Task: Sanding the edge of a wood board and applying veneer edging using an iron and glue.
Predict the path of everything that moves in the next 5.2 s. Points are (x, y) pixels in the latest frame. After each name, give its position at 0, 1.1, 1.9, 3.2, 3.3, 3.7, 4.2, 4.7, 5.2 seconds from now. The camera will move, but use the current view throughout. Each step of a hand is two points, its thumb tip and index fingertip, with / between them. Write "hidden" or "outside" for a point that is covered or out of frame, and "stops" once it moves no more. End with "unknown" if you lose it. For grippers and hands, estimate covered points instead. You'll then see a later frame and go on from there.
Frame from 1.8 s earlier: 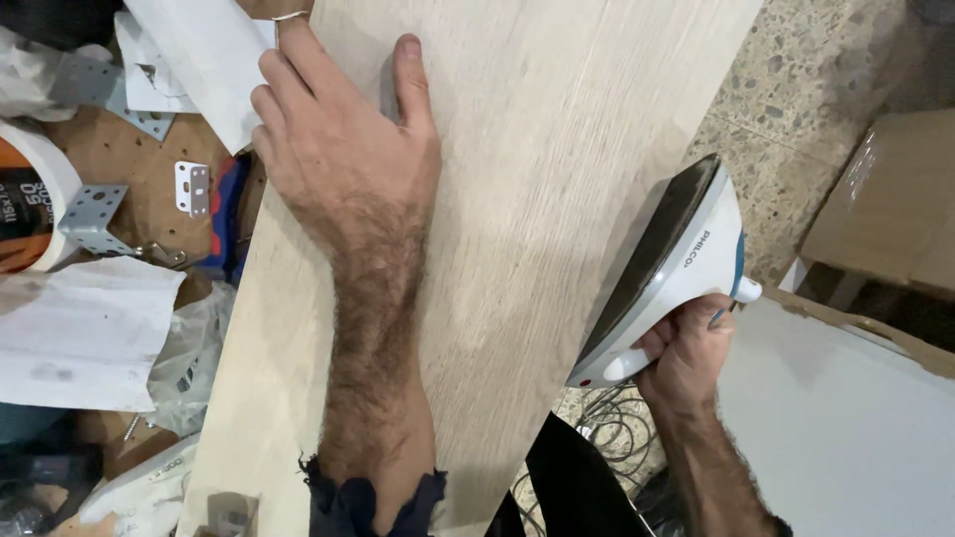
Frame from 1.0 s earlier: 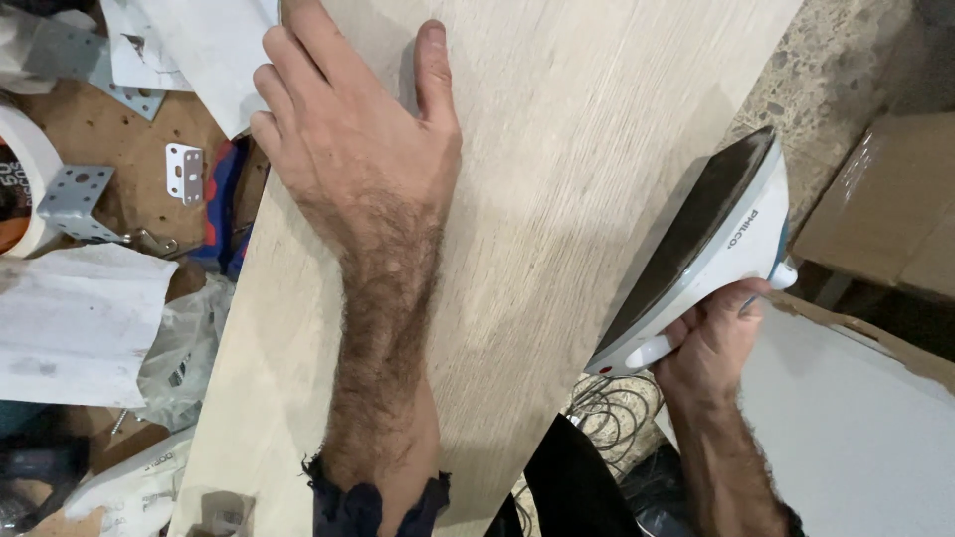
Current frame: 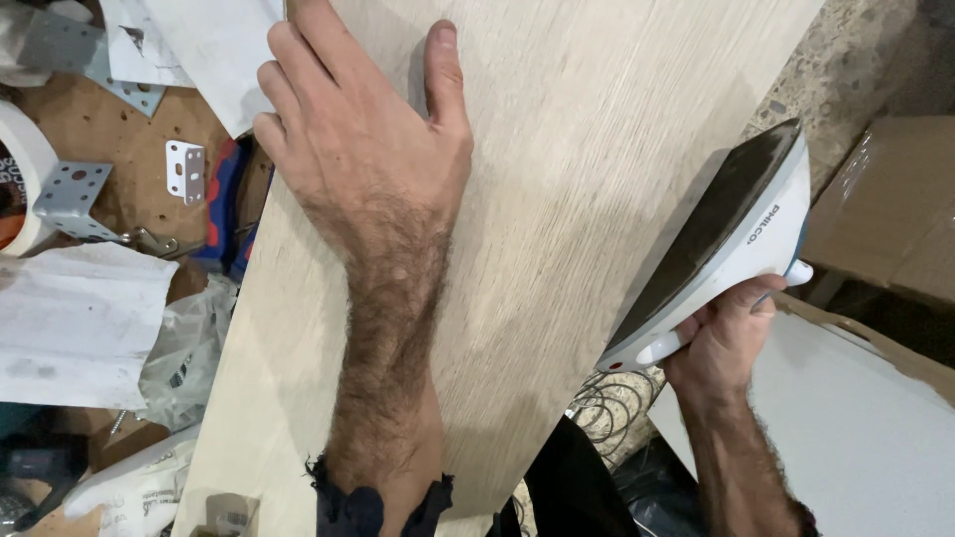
white clothes iron: (719, 251) (684, 287) (680, 293) (788, 169) (806, 149) (824, 129) (729, 243) (831, 136) (776, 199)
left hand: (446, 29)/outside (455, 29)/outside (455, 25)/outside (473, 40)/outside (473, 41)/outside (474, 53)/(341, 2) (478, 43)/outside (480, 52)/(347, 2) (479, 59)/(344, 9)
right hand: (779, 283)/(712, 283) (746, 294)/(685, 301) (738, 290)/(671, 299) (875, 168)/(774, 190) (889, 159)/(789, 180) (911, 127)/(805, 151) (803, 242)/(717, 251) (917, 154)/(809, 157) (849, 209)/(767, 236)

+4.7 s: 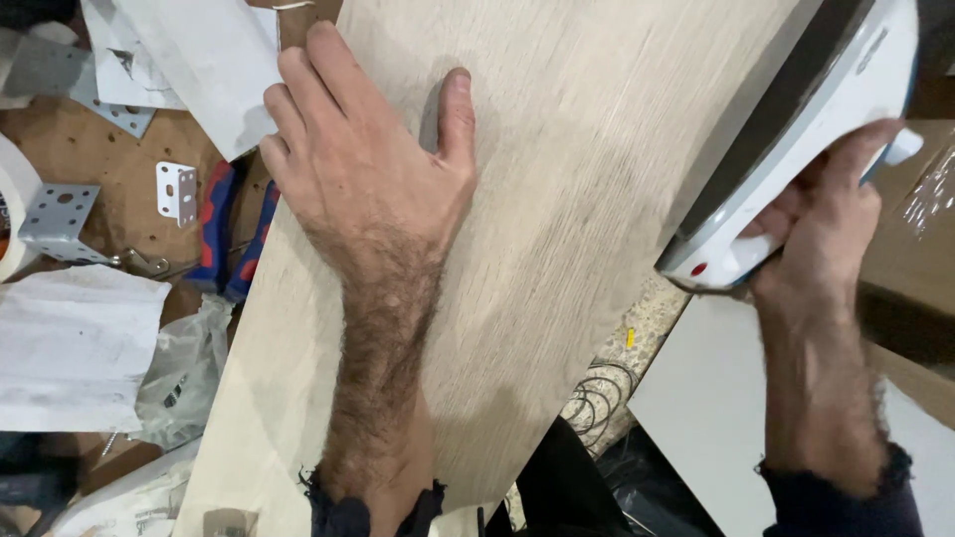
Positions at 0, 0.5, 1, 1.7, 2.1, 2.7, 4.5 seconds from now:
white clothes iron: (798, 142) (750, 203) (631, 378) (663, 311) (771, 166) (553, 482) hidden
left hand: (458, 76)/(326, 34) (458, 83)/(323, 42) (481, 90)/(334, 30) (463, 109)/(338, 43) (478, 113)/(353, 41) (494, 97)/(374, 31) outside
right hand: (878, 158)/(779, 161) (818, 212)/(744, 239) (693, 381)/(644, 398) (723, 299)/(669, 319) (863, 144)/(766, 189) (594, 464)/(578, 501) outside

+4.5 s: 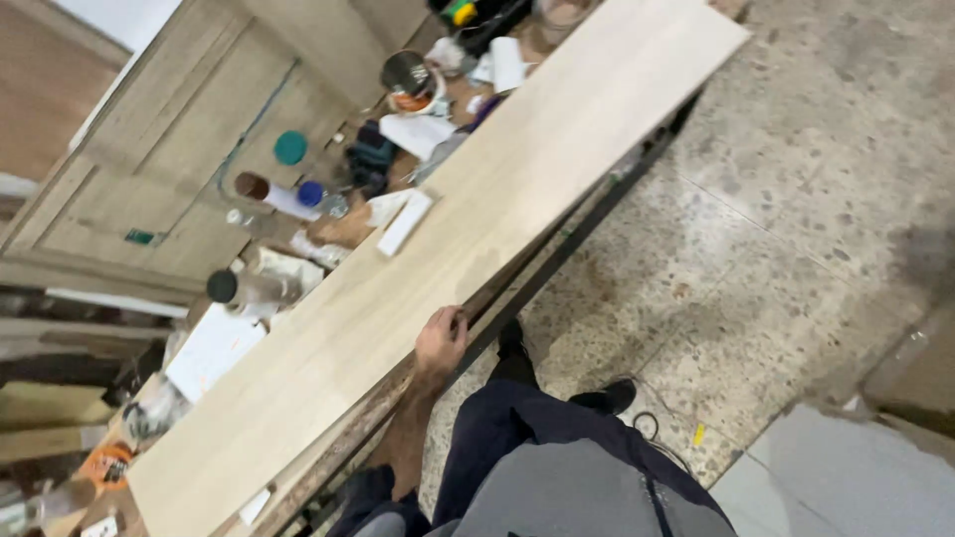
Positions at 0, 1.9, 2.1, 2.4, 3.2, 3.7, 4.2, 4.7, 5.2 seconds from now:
long pale wood board: (425, 268) (425, 268) (425, 268) (540, 140) (569, 108) (551, 113) (542, 102) (536, 122) (529, 125)
orange and black utility knife: hidden hidden (660, 8) (660, 8) outside outside stops
right hand: (903, 464)/(919, 461) (613, 211)/(621, 212) (732, 56)/(748, 58) (709, 44)/(716, 51) outside (689, 1)/outside (706, 1)/outside (657, 42)/(640, 33) (663, 66)/(647, 64)

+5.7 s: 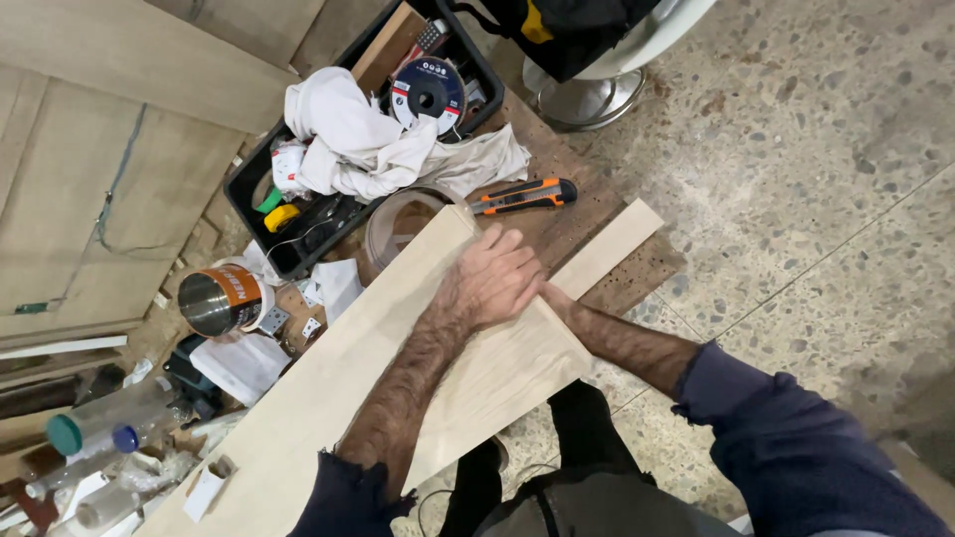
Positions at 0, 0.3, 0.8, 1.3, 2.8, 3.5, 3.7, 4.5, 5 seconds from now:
long pale wood board: (306, 440) (303, 432) (302, 438) (313, 454) (322, 458) (359, 417) (324, 451) (316, 400) (316, 400)
roll of veneer edging: (407, 225) (407, 225) (407, 225) (407, 225) (319, 100) (360, 145) (360, 145) hidden hidden
left hand: (539, 281)/(528, 273) (537, 275)/(524, 271) (546, 277)/(528, 276) (558, 289)/(538, 285) (570, 260)/(547, 247) (415, 495)/(371, 471) (383, 507)/(359, 484) (343, 414)/(312, 379) (344, 411)/(316, 375)
right hand: (525, 328)/(512, 310) (529, 368)/(510, 339) (594, 324)/(573, 305) (559, 213)/(559, 194) (309, 194)/(285, 168) (378, 298)/(354, 261) (492, 429)/(493, 389) (434, 441)/(466, 411) (456, 434)/(497, 394)

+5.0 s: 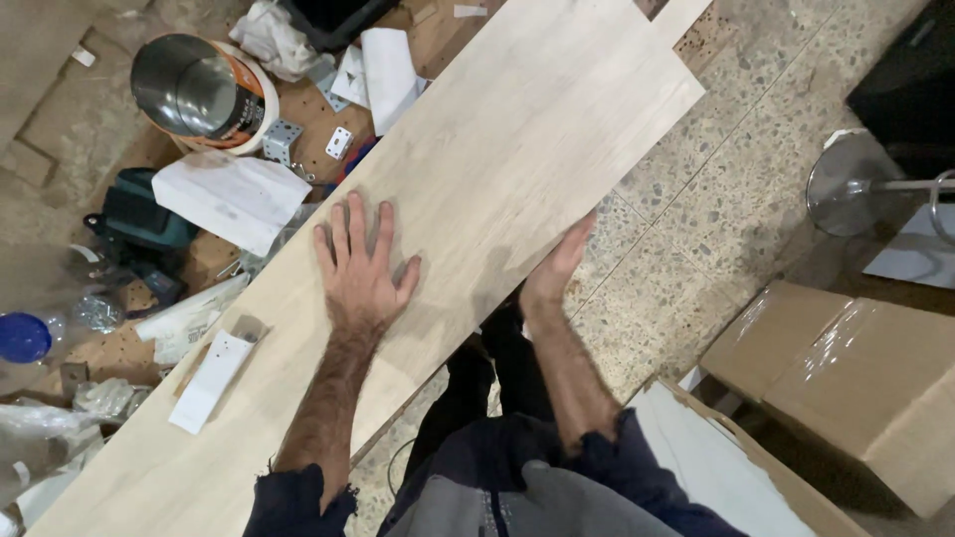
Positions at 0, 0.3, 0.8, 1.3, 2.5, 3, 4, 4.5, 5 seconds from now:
sandpaper-wrapped sanding block: (210, 382) (210, 382) (210, 382) (210, 382) outside outside outside outside outside
left hand: (419, 257)/(385, 201) (419, 259)/(388, 202) (418, 259)/(388, 202) (417, 406)/(382, 365) outside outside outside outside outside
right hand: (587, 224)/(596, 204) (719, 120)/(700, 109) (447, 379)/(472, 335) (558, 356)/(531, 350) outside outside outside outside outside

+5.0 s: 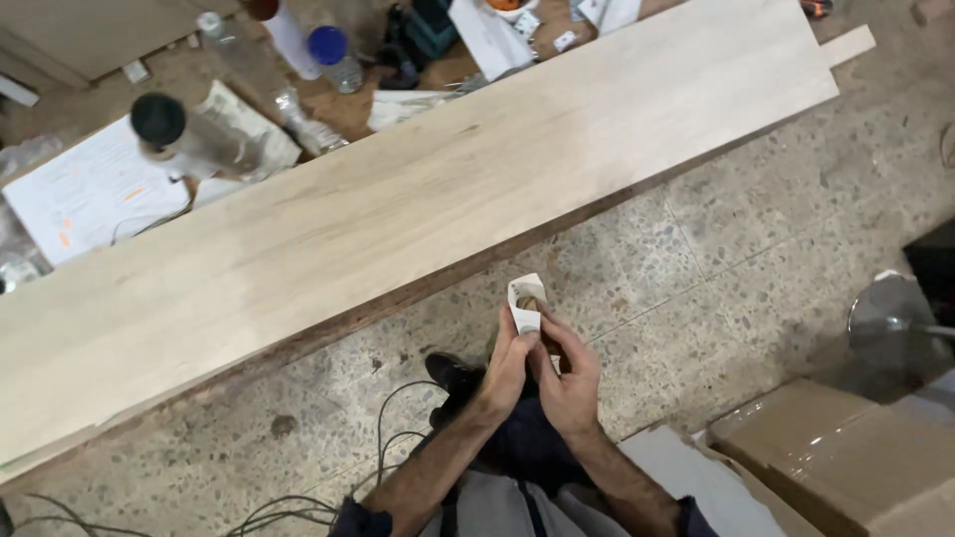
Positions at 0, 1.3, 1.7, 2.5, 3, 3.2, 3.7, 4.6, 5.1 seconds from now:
sandpaper-wrapped sanding block: (527, 307) (805, 140) (717, 154) (599, 183) (544, 203) (623, 199) (546, 222) (446, 245) (384, 271)
left hand: (530, 334)/(523, 293) (425, 134)/(408, 130) (429, 131)/(413, 125) (417, 136)/(402, 131) (430, 126)/(415, 120) (425, 130)/(406, 118) (371, 145)/(354, 141) (278, 165)/(265, 170) (263, 164)/(247, 169)
right hand: (535, 343)/(541, 316) (786, 147)/(794, 138) (722, 154)/(724, 149) (608, 181)/(611, 167) (545, 212)/(546, 196) (608, 200)/(612, 190) (541, 230)/(545, 216) (439, 258)/(439, 245) (399, 276)/(390, 264)

